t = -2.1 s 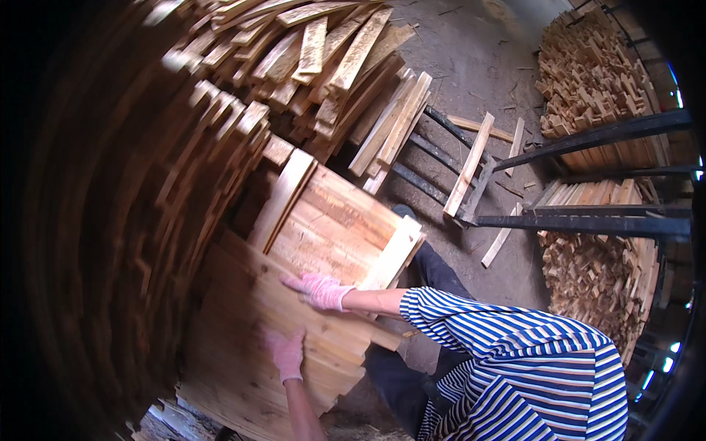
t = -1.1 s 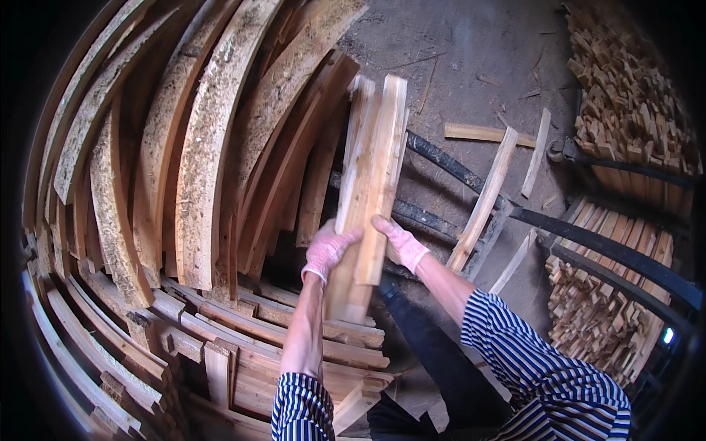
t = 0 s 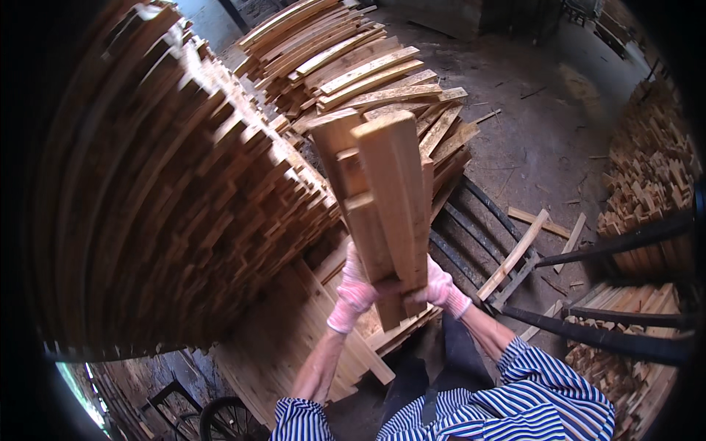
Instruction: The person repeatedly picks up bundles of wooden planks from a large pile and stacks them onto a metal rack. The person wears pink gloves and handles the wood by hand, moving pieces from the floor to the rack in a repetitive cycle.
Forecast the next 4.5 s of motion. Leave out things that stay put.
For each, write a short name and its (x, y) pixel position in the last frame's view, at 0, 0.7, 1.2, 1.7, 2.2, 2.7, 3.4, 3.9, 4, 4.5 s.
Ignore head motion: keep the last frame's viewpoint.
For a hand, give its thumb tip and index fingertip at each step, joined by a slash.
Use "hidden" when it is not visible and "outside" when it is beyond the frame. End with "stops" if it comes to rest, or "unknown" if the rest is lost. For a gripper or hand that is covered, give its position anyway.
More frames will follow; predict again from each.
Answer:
bundle of pale wooden planks: (384, 215) (309, 287) (354, 309) (346, 318) (335, 331) (324, 328) (333, 329) (337, 342) (334, 339) (313, 330)
left hand: (407, 285)/(375, 234) (346, 330)/(347, 319) (351, 326)/(347, 323) (307, 343)/(315, 339) (301, 347)/(307, 344) (301, 349)/(309, 344) (301, 346)/(308, 339) (297, 347)/(305, 343) (299, 347)/(306, 342) (315, 337)/(322, 331)
right hand: (402, 307)/(402, 249) (367, 325)/(352, 278) (379, 305)/(377, 288) (381, 290)/(389, 265) (369, 307)/(365, 283) (335, 325)/(333, 305) (343, 300)/(346, 282) (369, 304)/(368, 281) (346, 311)/(346, 289) (332, 354)/(337, 321)

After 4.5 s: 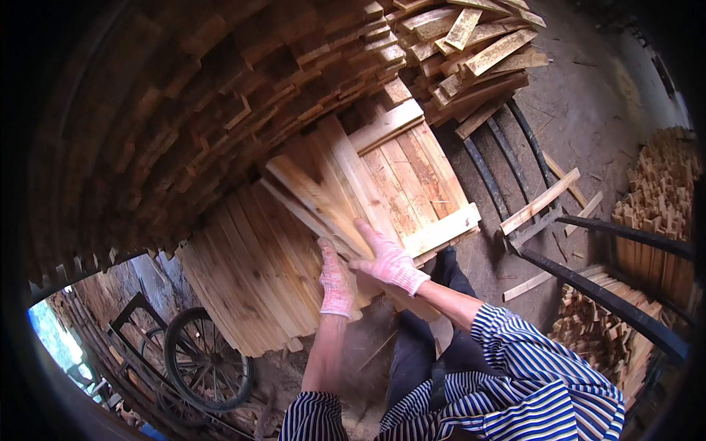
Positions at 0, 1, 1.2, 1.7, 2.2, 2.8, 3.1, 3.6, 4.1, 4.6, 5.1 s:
bundle of pale wooden planks: (342, 226) (406, 192) (402, 193) (422, 174) (406, 178) stops
bundle of rough wooden planks: hidden (474, 33) (474, 33) (474, 33) (482, 19) (473, 11) (467, 12) (461, 22) (471, 68) (379, 95) (302, 197)
left hand: (328, 238)/(333, 232) (392, 231)/(357, 194) (382, 235)/(348, 198) (465, 66)/(440, 33) (467, 30)/(448, 11) outside outside (471, 21)/(443, 2) (505, 82)/(469, 66) (451, 146)/(427, 119) (327, 239)/(332, 233)
right hand: (352, 265)/(363, 219) (407, 186)/(413, 160) (393, 187)/(399, 163) (415, 187)/(416, 169) (494, 79)/(493, 75) (456, 36)/(473, 55) (457, 34)/(474, 52) (451, 39)/(469, 54) (488, 67)/(469, 69) (440, 192)/(426, 139) (382, 257)/(378, 192)

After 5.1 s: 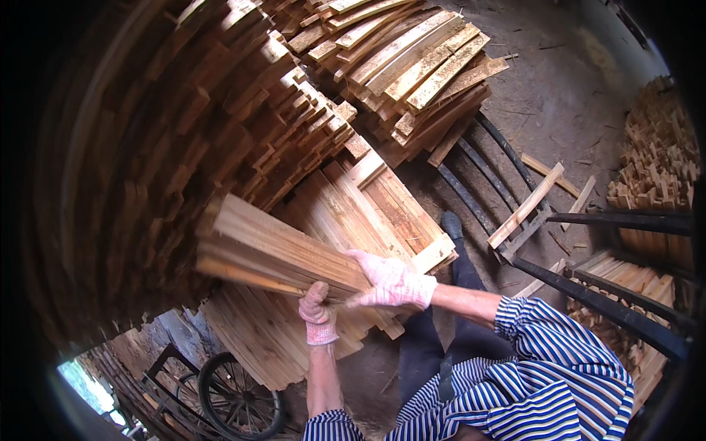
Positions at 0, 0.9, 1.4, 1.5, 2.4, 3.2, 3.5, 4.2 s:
bundle of rough wooden planks: (292, 256) (377, 254) (379, 250) (378, 249) (400, 221) (377, 223) stops
single speckled wooden plank: (448, 72) (448, 72) (448, 72) (448, 72) (448, 72) (461, 138) (396, 204) (404, 200)
left hand: (318, 287)/(323, 281) (362, 257)/(370, 251) (345, 252)/(361, 252) (345, 250)/(362, 251) (406, 215)/(366, 191) (482, 219)/(460, 199) (387, 231)/(357, 218) (375, 233)/(347, 219)
right hand: (350, 305)/(345, 252) (381, 274)/(384, 237) (386, 227)/(384, 205) (385, 227)/(384, 202) (408, 221)/(406, 204) (466, 137)/(473, 118) (401, 215)/(395, 197) (483, 214)/(498, 203)

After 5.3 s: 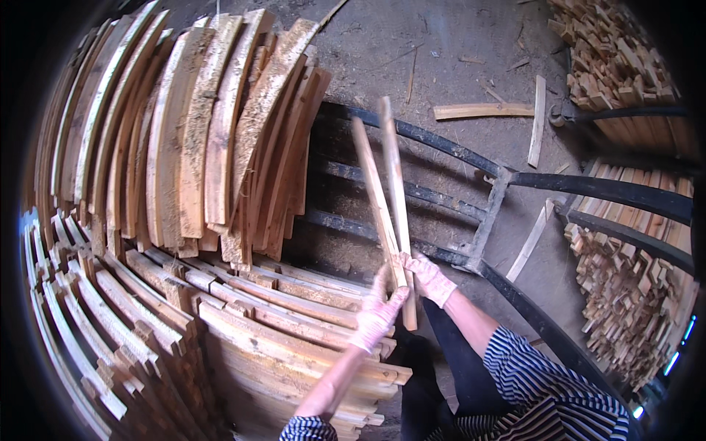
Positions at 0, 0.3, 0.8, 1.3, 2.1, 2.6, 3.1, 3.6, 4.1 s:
pair of thin wooden slats: (388, 209) (409, 238) (372, 388) (287, 440) (238, 431) outside hidden hidden hidden
pinkish knotted wooden plank: (226, 116) (226, 116) (226, 116) (226, 116) (226, 116) (226, 116) (226, 116) (229, 116) (266, 109)
left hand: (406, 285)/(388, 259) (417, 305)/(403, 281) (326, 406)/(348, 365) outside/(275, 430) (312, 412)/(288, 416) (317, 405)/(296, 415) (264, 293)/(224, 277) (241, 214)/(214, 187) (253, 202)/(213, 188)
right hand: (408, 254)/(405, 246) (419, 282)/(409, 280) (471, 433)/(465, 393) outside/(321, 424) (243, 425)/(232, 429) (288, 439)/(269, 432) (372, 323)/(367, 286) (268, 194)/(291, 174) (246, 160)/(304, 141)

